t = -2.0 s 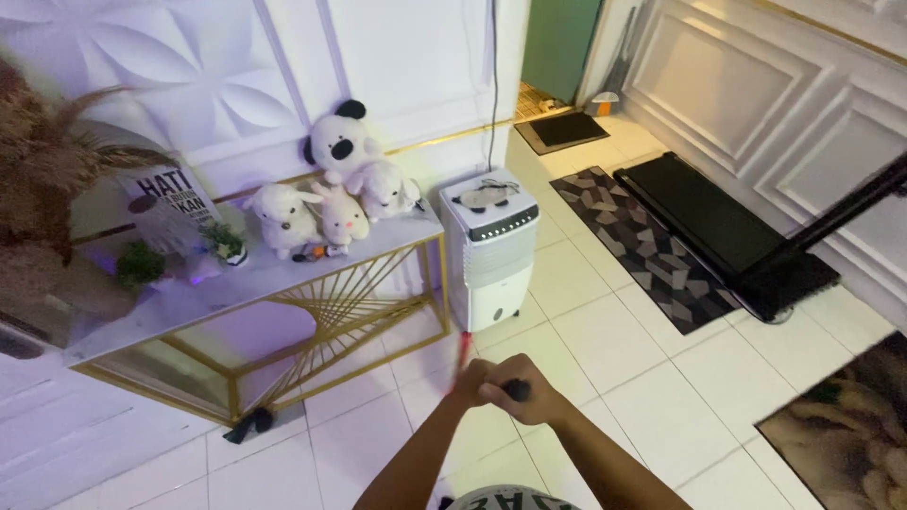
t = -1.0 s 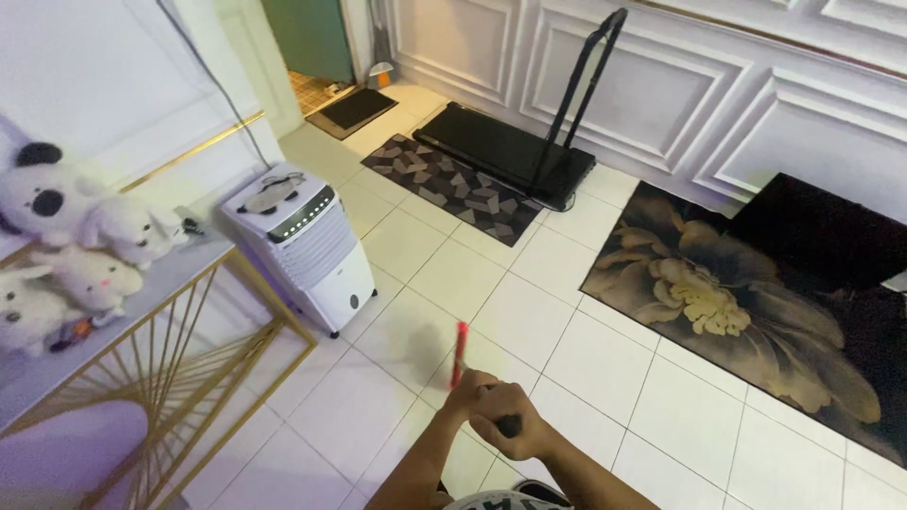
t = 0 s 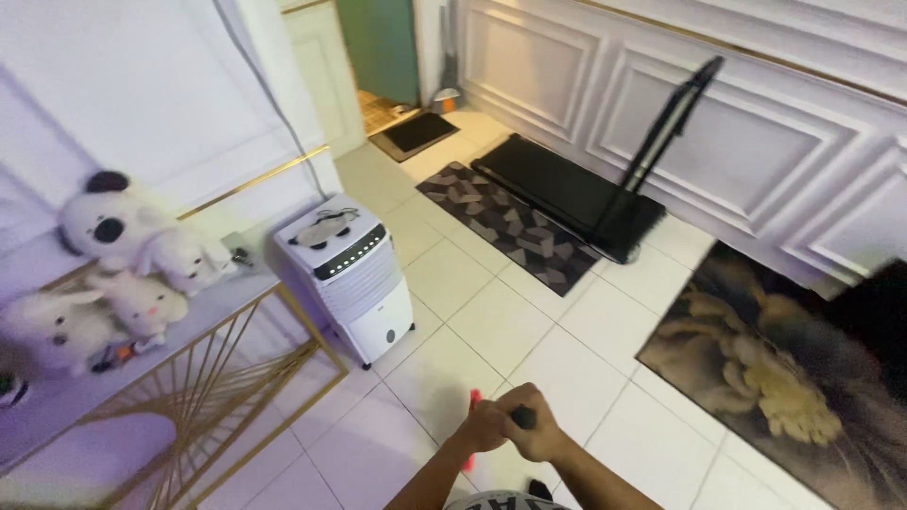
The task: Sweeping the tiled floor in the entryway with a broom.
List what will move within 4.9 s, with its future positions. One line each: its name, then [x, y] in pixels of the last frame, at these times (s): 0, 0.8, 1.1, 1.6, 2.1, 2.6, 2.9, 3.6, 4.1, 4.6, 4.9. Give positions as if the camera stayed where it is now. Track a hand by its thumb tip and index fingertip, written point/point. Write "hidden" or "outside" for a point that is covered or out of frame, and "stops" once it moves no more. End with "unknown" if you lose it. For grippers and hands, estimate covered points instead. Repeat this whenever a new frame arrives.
broom with red and green head and grey handle: [475, 421] [503, 387] [444, 462] outside outside outside outside outside outside outside outside
left hand: [511, 429]/[509, 427] [522, 377]/[513, 388] [459, 446]/[451, 464] outside outside outside [179, 504]/[182, 501] outside outside outside outside
right hand: [493, 414]/[507, 428] [521, 401]/[526, 406] [453, 431]/[468, 441] outside outside outside outside outside outside outside outside

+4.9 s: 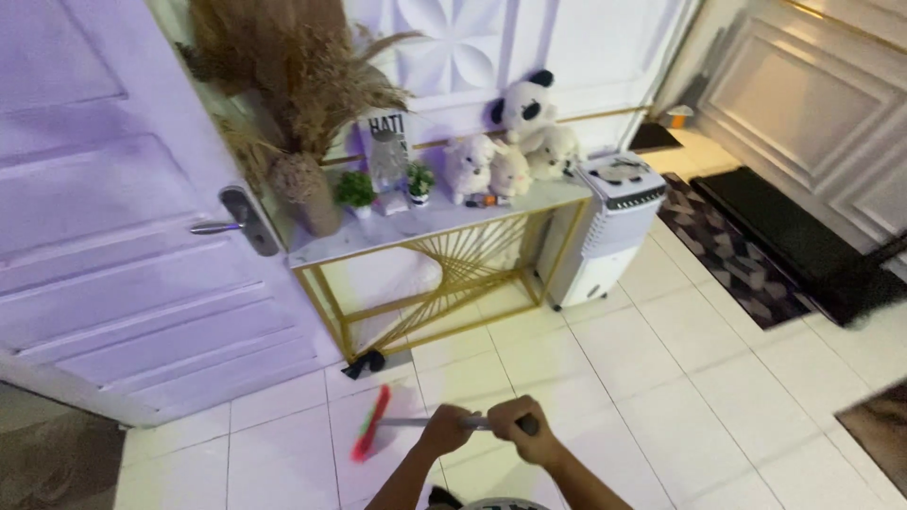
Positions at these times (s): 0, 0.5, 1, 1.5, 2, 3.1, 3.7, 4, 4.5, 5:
broom with red and green head and grey handle: [419, 422] [455, 495] outside outside outside [156, 449] outside [55, 445] [64, 473] [84, 484]
left hand: [479, 420]/[465, 430] [511, 474]/[507, 471] [395, 502]/outside outside outside [226, 425]/[233, 389] [124, 477]/[123, 484] [171, 451]/[168, 450] [183, 470]/[165, 474] [200, 499]/[196, 503]
right hand: [500, 417]/[507, 433] [497, 476]/[501, 481] [380, 503]/outside outside outside [99, 423]/[106, 421] [64, 444]/[71, 477] outside/[13, 479] [87, 444]/[86, 481] outside

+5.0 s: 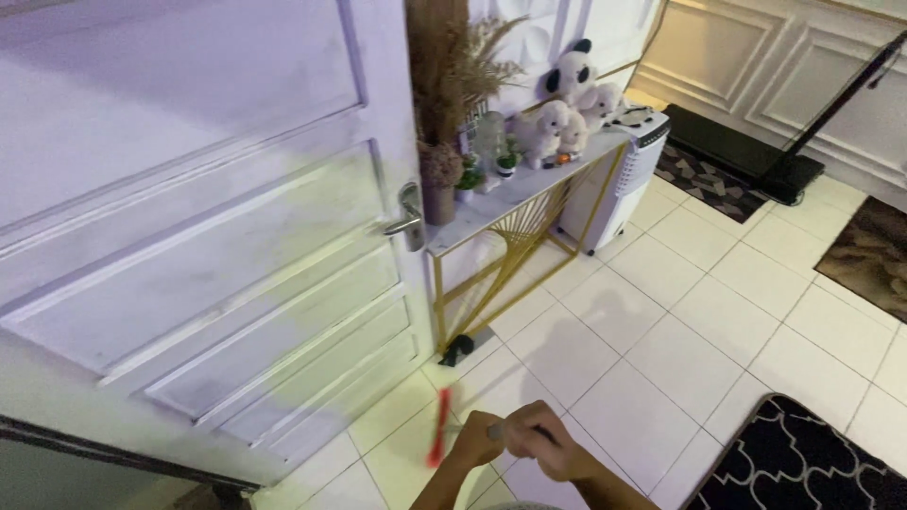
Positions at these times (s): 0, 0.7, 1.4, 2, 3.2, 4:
broom with red and green head and grey handle: [456, 429] [517, 450] [525, 422] [575, 320] [645, 299] [640, 297]
left hand: [506, 433]/[500, 439] [564, 440]/[551, 457] [560, 423]/[551, 430] [593, 348]/[590, 344] [658, 323]/[650, 322] [655, 300]/[644, 309]
right hand: [521, 425]/[526, 437] [637, 425]/[654, 453] [634, 386]/[637, 408] [608, 306]/[610, 318] [719, 263]/[719, 273] [709, 247]/[707, 260]

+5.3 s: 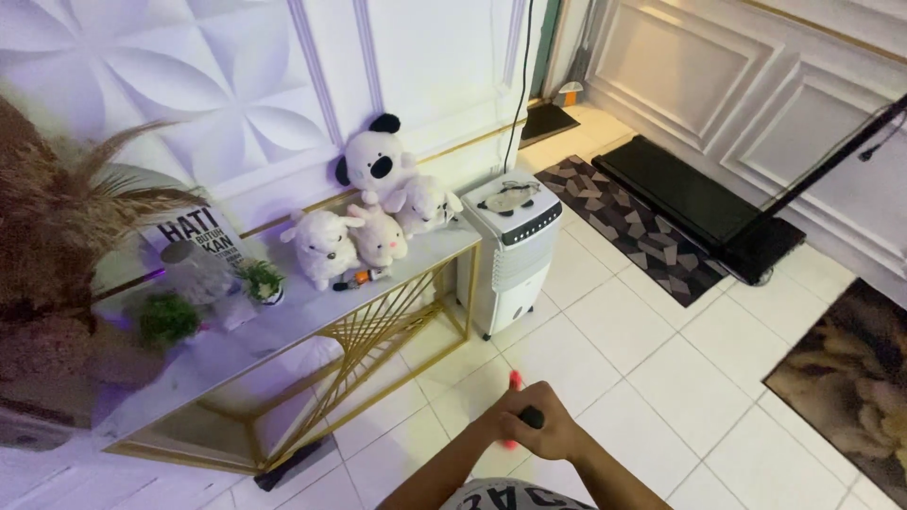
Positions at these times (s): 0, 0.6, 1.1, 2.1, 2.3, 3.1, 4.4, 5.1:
broom with red and green head and grey handle: [516, 411] [451, 443] [578, 429] outside outside outside outside [742, 444]
left hand: [536, 418]/[536, 413] [492, 429]/[482, 436] [596, 428]/[601, 413] outside outside outside [678, 492]/[659, 502] [753, 465]/[738, 465]
right hand: [507, 416]/[505, 421] [545, 403]/[561, 417] [584, 441]/[583, 443] outside outside outside [796, 495]/outside [866, 477]/[891, 493]

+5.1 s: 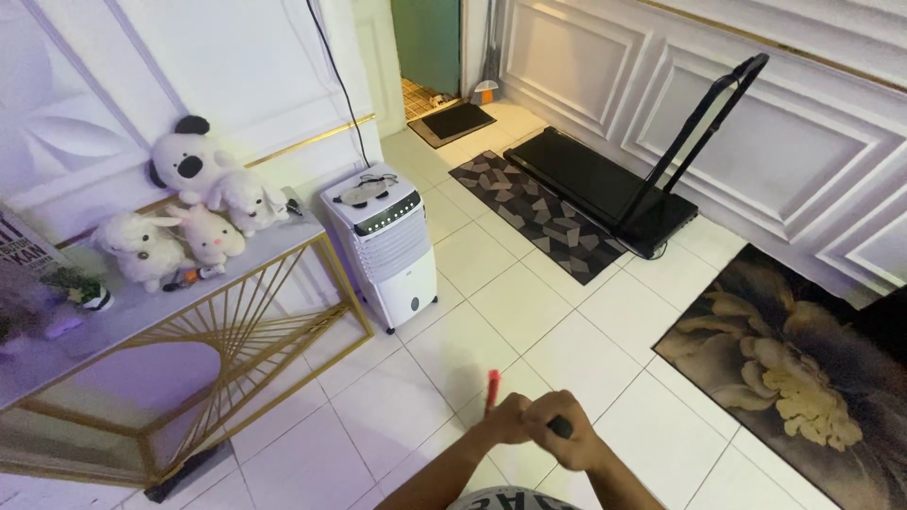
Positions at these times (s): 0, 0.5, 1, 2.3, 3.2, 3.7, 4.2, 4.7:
broom with red and green head and grey handle: [493, 405] [458, 422] [617, 365] outside outside [375, 494] outside [292, 447]
left hand: [537, 425]/[527, 426] [505, 409]/[496, 419] [634, 382]/[636, 373] [496, 476]/[495, 485] outside [415, 469]/[409, 473] [334, 457]/[331, 467] [336, 442]/[334, 442]
right hand: [531, 423]/[552, 436] [546, 386]/[561, 402] [647, 383]/[651, 384] outside outside [380, 494]/[400, 491] [323, 435]/[336, 441] [257, 473]/[267, 471]

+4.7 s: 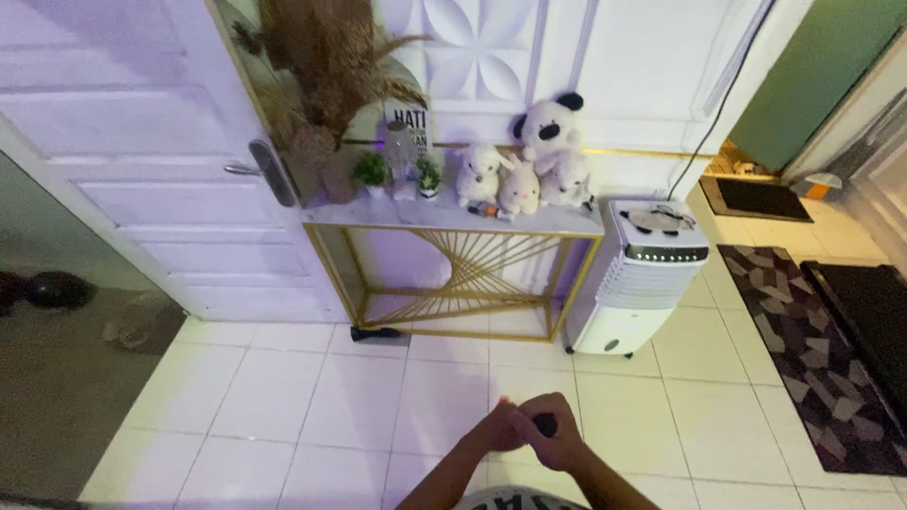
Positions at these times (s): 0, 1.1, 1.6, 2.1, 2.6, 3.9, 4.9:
broom with red and green head and grey handle: [516, 414] [323, 445] [295, 381] [342, 345] [276, 360] [289, 372] [198, 452]
left hand: [527, 433]/[525, 431] [395, 432]/[384, 433] [364, 371]/[355, 377] [397, 347]/[393, 347] [339, 366]/[327, 371] [335, 404]/[334, 400] [263, 467]/[263, 465]
right hand: [516, 419]/[521, 423] [379, 389]/[380, 407] [361, 320]/[368, 340] [363, 302]/[367, 311] [325, 323]/[335, 335] [226, 365]/[235, 384] [133, 448]/[144, 469]

